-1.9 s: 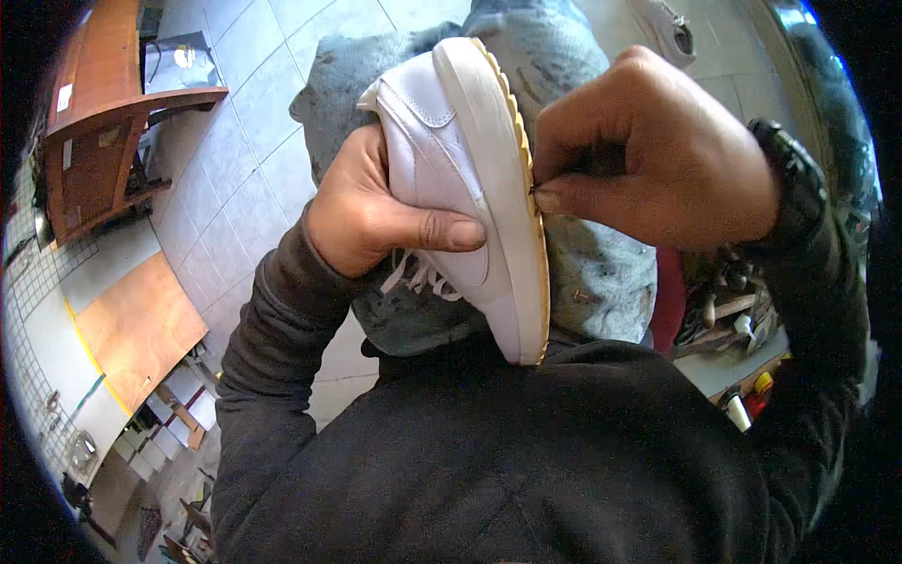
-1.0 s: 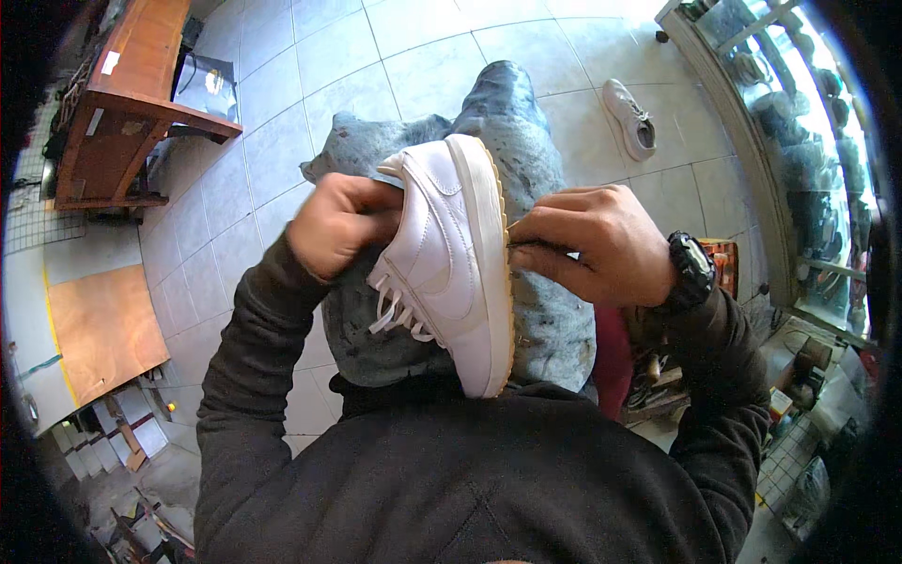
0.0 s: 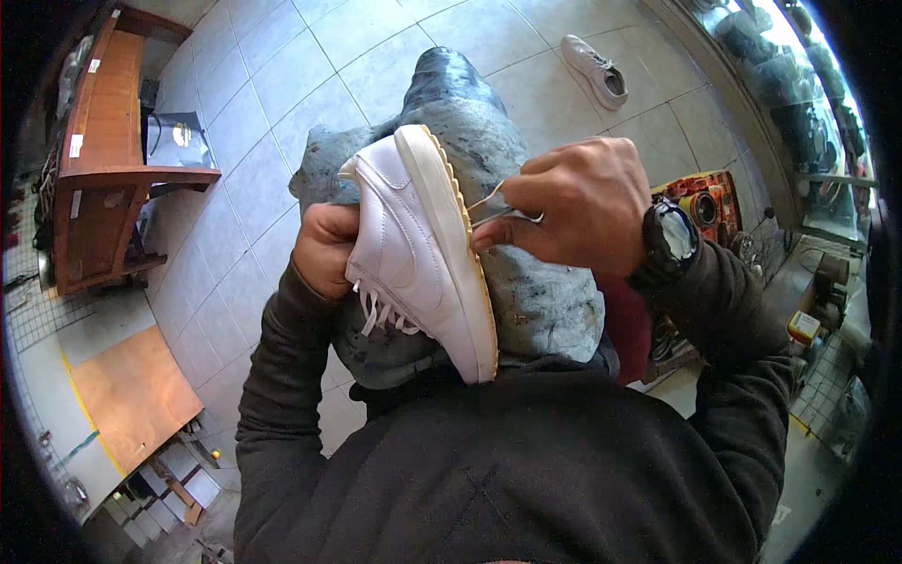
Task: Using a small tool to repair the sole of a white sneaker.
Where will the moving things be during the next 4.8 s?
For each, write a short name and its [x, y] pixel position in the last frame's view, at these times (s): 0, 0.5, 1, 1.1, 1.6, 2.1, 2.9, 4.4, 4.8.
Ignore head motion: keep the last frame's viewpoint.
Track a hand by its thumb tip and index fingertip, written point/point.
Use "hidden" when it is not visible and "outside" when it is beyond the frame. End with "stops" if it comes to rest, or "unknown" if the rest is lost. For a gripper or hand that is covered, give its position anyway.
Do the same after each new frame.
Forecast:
stitching awl: [507, 213] [521, 179] [484, 198] [485, 197] [684, 86] [494, 200] [464, 226] [505, 241] [488, 246]
tan stitching thread: [486, 199] [488, 182] [473, 206] [472, 205] [566, 124] [314, 243] [511, 166] [512, 170] [439, 194]
left hand: [390, 250]/[399, 232] [379, 242]/[376, 222] [373, 248]/[366, 233] [373, 246]/[365, 231] [315, 249]/[310, 268] [222, 237]/[246, 262] [257, 217]/[270, 236] [423, 290]/[432, 215] [424, 285]/[432, 213]
right hand: [484, 244]/[530, 214] [477, 238]/[549, 189] [472, 247]/[531, 184] [472, 246]/[532, 184] [689, 51]/[678, 78] [482, 243]/[483, 172] [446, 235]/[452, 176] [494, 244]/[481, 236] [482, 251]/[474, 243]

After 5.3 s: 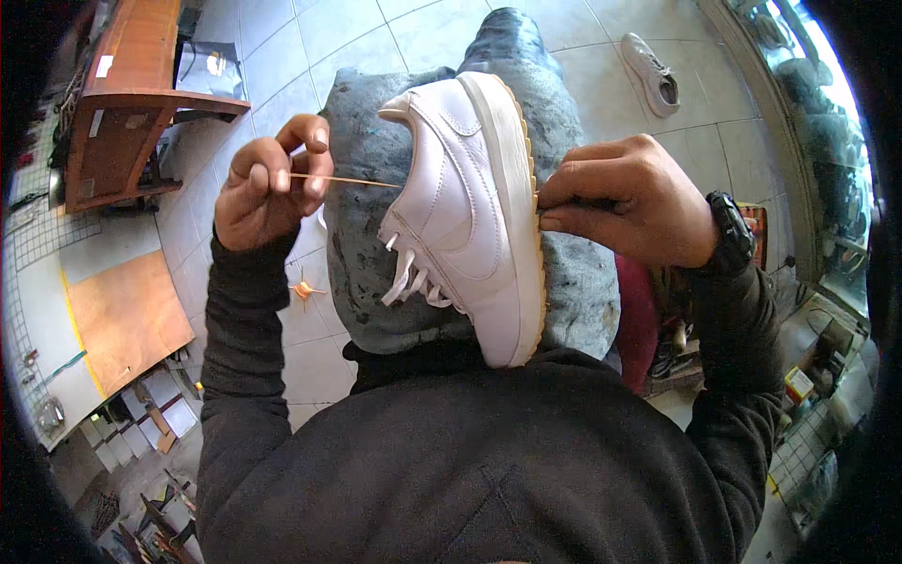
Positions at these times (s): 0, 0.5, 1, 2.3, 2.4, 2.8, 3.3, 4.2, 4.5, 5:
white sneaker with tan ridged sole: [472, 219] [462, 212] [465, 215] [449, 214] [448, 212] [448, 212] [437, 200] [395, 253] [464, 202] [454, 206]
stitching awl: [557, 206] [545, 209] [535, 229] [743, 108] [723, 118] [544, 213] [518, 267] [637, 411] [683, 476] [708, 277]
tan stitching thread: [352, 180] [536, 188] [555, 171] [604, 143] [614, 144] [326, 197] [536, 171] [594, 193] [599, 282] [617, 225]
left hand: [258, 172]/[282, 192] [427, 212]/[454, 193] [416, 247]/[443, 234] [363, 203]/[350, 200] [335, 209]/[318, 214] [231, 180]/[257, 211] [227, 165]/[228, 194] [289, 195]/[310, 161] [429, 215]/[383, 127] [408, 211]/[393, 161]
right hand: [551, 222]/[550, 207] [537, 221]/[544, 206] [552, 243]/[549, 227] [756, 83]/[731, 96] [764, 96]/[758, 103] [522, 238]/[539, 140] [476, 239]/[496, 196] [564, 313]/[558, 289] [620, 546]/[589, 536] [686, 503]/[613, 500]

